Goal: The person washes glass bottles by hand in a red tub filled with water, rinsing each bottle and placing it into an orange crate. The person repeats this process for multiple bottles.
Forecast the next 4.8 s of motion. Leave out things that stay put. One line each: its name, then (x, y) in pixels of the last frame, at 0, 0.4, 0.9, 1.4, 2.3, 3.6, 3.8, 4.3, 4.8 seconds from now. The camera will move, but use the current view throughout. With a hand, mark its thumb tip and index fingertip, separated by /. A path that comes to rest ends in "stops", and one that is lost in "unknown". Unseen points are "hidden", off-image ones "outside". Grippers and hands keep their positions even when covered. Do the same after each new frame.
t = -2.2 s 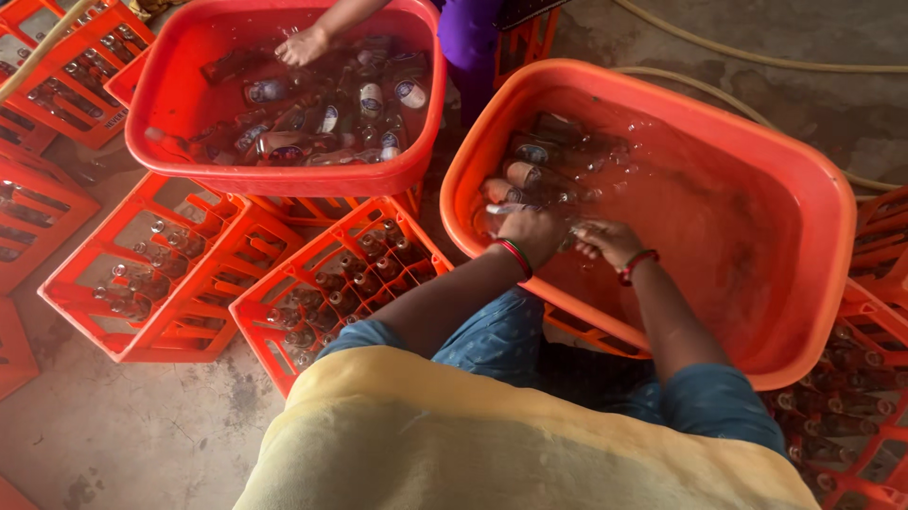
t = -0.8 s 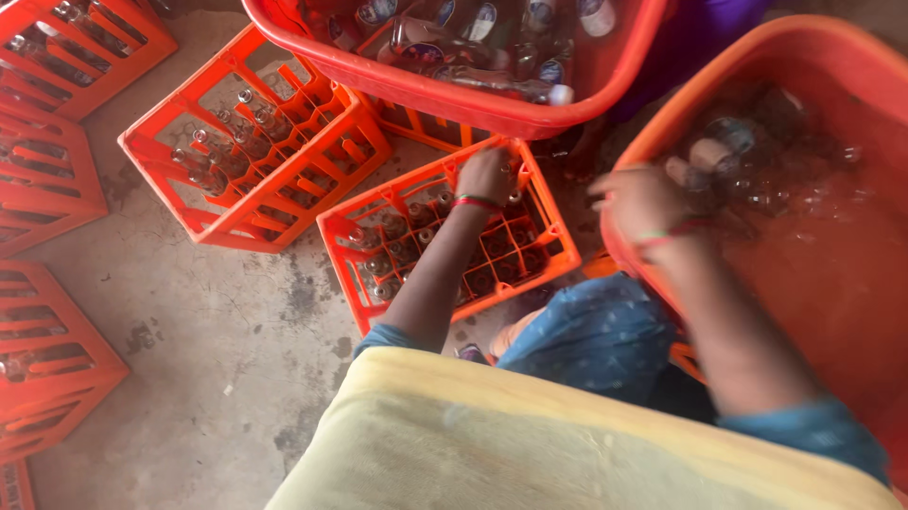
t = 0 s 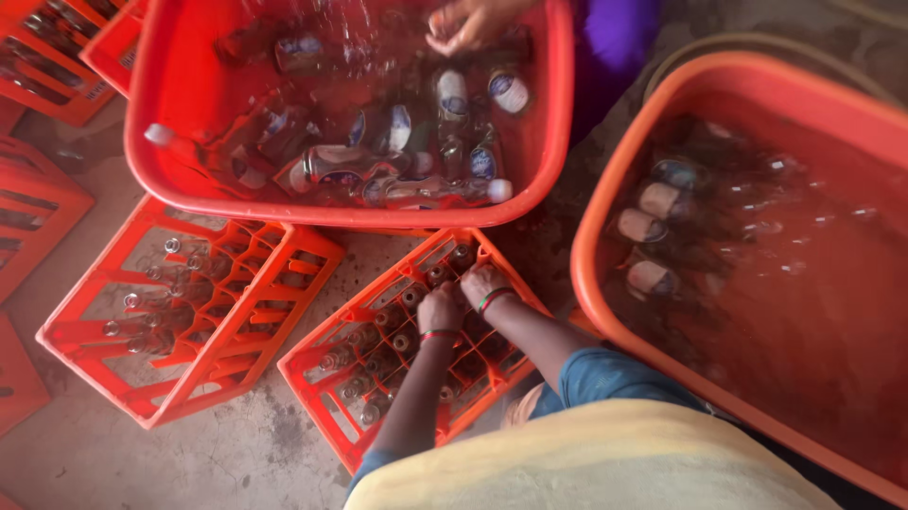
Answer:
glass bottle with blue label: (465, 259) (532, 247) (858, 151) (798, 174) (808, 179) hidden hidden hidden outside
glass bottle with blue label: (438, 278) (475, 292) (806, 223) (775, 209) (775, 206) hidden hidden hidden hidden
glass bottle with blue and white label: hidden hidden hidden hidden hidden (452, 250) (464, 247) (897, 251) (801, 217)
glass bottle with blue and white label: hidden hidden hidden hidden hidden (423, 279) (436, 275) (801, 275) (795, 264)
left hand: (458, 297)/(453, 296) (505, 301)/(482, 270) outside (863, 258)/(858, 249) (849, 232)/(859, 223) (440, 262)/(435, 263) (445, 269)/(439, 257) (853, 298)/(895, 277) (864, 303)/(868, 284)
right hand: (466, 290)/(471, 280) (586, 252)/(586, 246) outside (877, 196)/(882, 178) (853, 208)/(856, 195) (452, 258)/(456, 251) (460, 252)/(464, 243) outside (858, 237)/(854, 225)

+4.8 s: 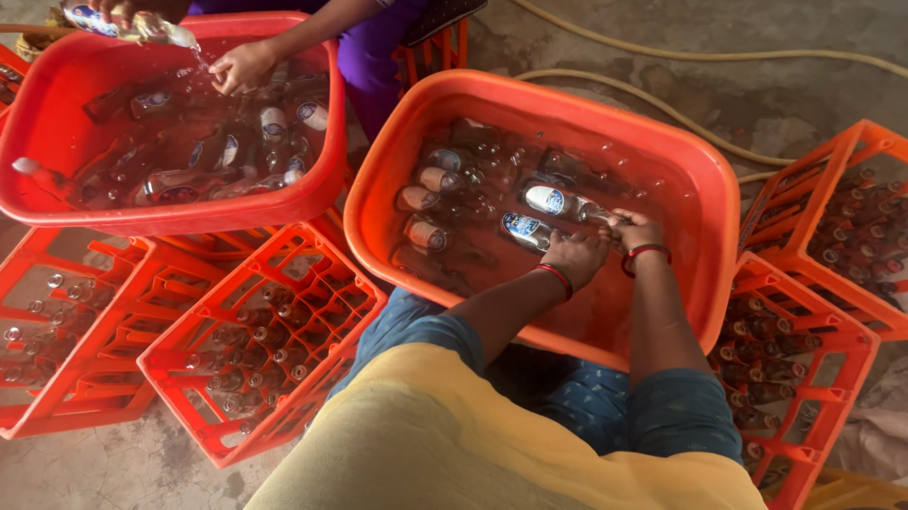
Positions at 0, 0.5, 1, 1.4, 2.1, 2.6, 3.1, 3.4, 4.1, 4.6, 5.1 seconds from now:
glass bottle with blue and white label: (533, 234) (532, 231) (547, 214) (552, 225) stops
clear glass bottle with label: hidden hidden hidden hidden (295, 302) (274, 232) (592, 262) (562, 249) (560, 252) hidden hidden
clear glass bottle with label: hidden hidden hidden hidden (297, 310) (237, 246) (525, 265) (532, 278) (523, 280) hidden hidden
left hand: (590, 263)/(595, 249) (582, 267)/(585, 260) (530, 230)/(530, 219) (294, 242)/(294, 231) (308, 289)/(306, 280) (229, 246)/(204, 220) (583, 295)/(608, 273) (595, 314)/(609, 312) (582, 311)/(586, 308) (533, 286)/(524, 283) (294, 341)/(299, 327)
right hand: (611, 219)/(612, 212) (604, 224)/(605, 208) (595, 219)/(599, 206) (366, 241)/(371, 238) (314, 314)/(318, 315) (356, 237)/(361, 218) (654, 249)/(645, 247) (618, 264)/(618, 258) (612, 280)/(606, 278) (599, 270)/(601, 259) (354, 290)/(355, 286)

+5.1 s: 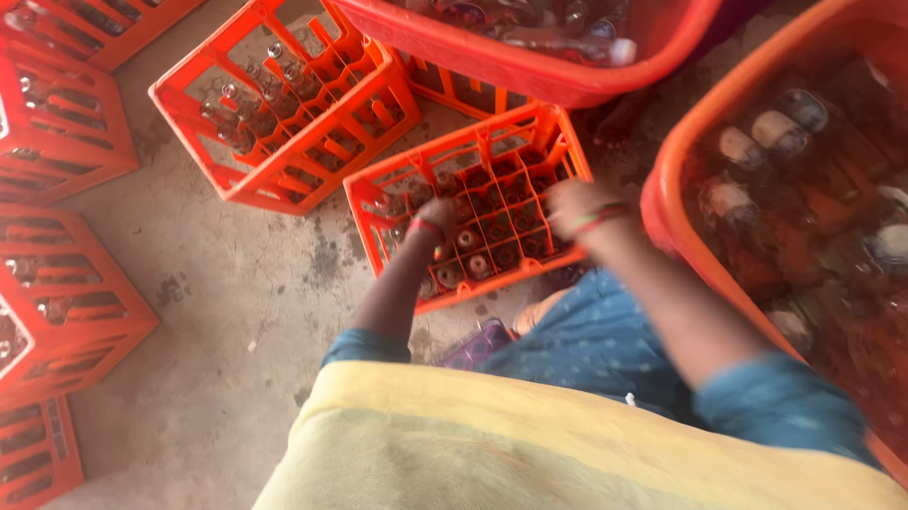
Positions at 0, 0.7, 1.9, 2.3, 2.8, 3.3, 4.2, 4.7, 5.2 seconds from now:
glass bottle with white label: hidden (493, 282) outside (889, 336) hidden hidden hidden hidden outside
glass bottle with white label: hidden (447, 239) outside outside hidden hidden hidden hidden outside
glass soda bottle: hidden hidden hidden hidden hidden hidden (484, 228) (516, 194) outside
glass soda bottle: hidden hidden hidden hidden hidden hidden (445, 214) (479, 181) outside
left hand: (454, 229)/(462, 216) (476, 256)/(483, 245) outside/(897, 325) (867, 334)/(862, 332) (886, 333)/(867, 328) (595, 184)/(597, 179) (470, 203)/(463, 189) (460, 177)/(451, 147) outside
right hand: (563, 218)/(563, 212) (490, 282)/(488, 279) outside outside (874, 319)/(881, 296) (687, 205)/(684, 204) (469, 230)/(477, 224) (524, 189)/(523, 168) outside

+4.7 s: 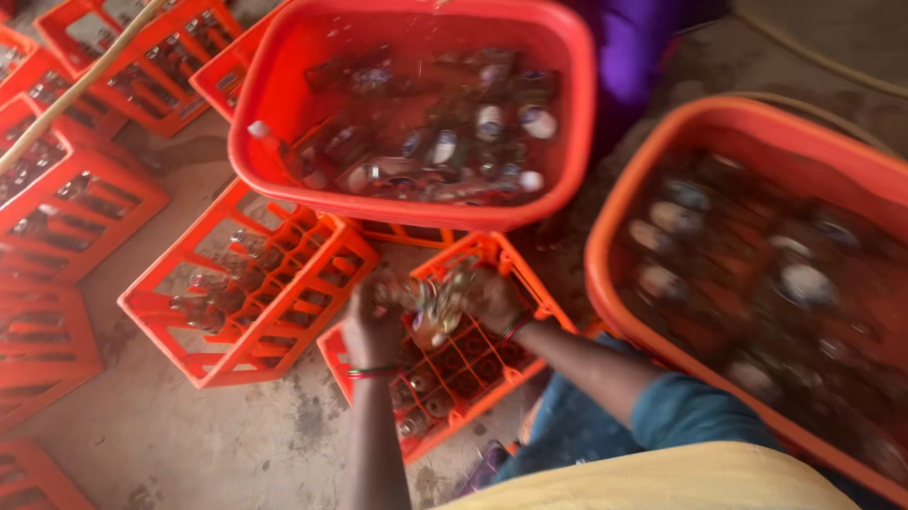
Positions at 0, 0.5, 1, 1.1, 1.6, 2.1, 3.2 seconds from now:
glass soda bottle: (451, 300) outside (891, 286) (877, 291) (850, 292) hidden hidden
glass soda bottle: (414, 300) (857, 257) (858, 336) (850, 334) (826, 340) hidden hidden
left hand: (397, 301)/(382, 279) (812, 211)/(780, 197) (842, 264)/(815, 267) (834, 264)/(812, 268) (830, 276)/(830, 283) (652, 273)/(646, 266) (449, 369)/(450, 363)
right hand: (456, 296)/(452, 276) outside (876, 266)/(892, 230) (865, 267)/(876, 236) (830, 270)/(835, 249) (711, 241)/(711, 243) (465, 393)/(466, 388)

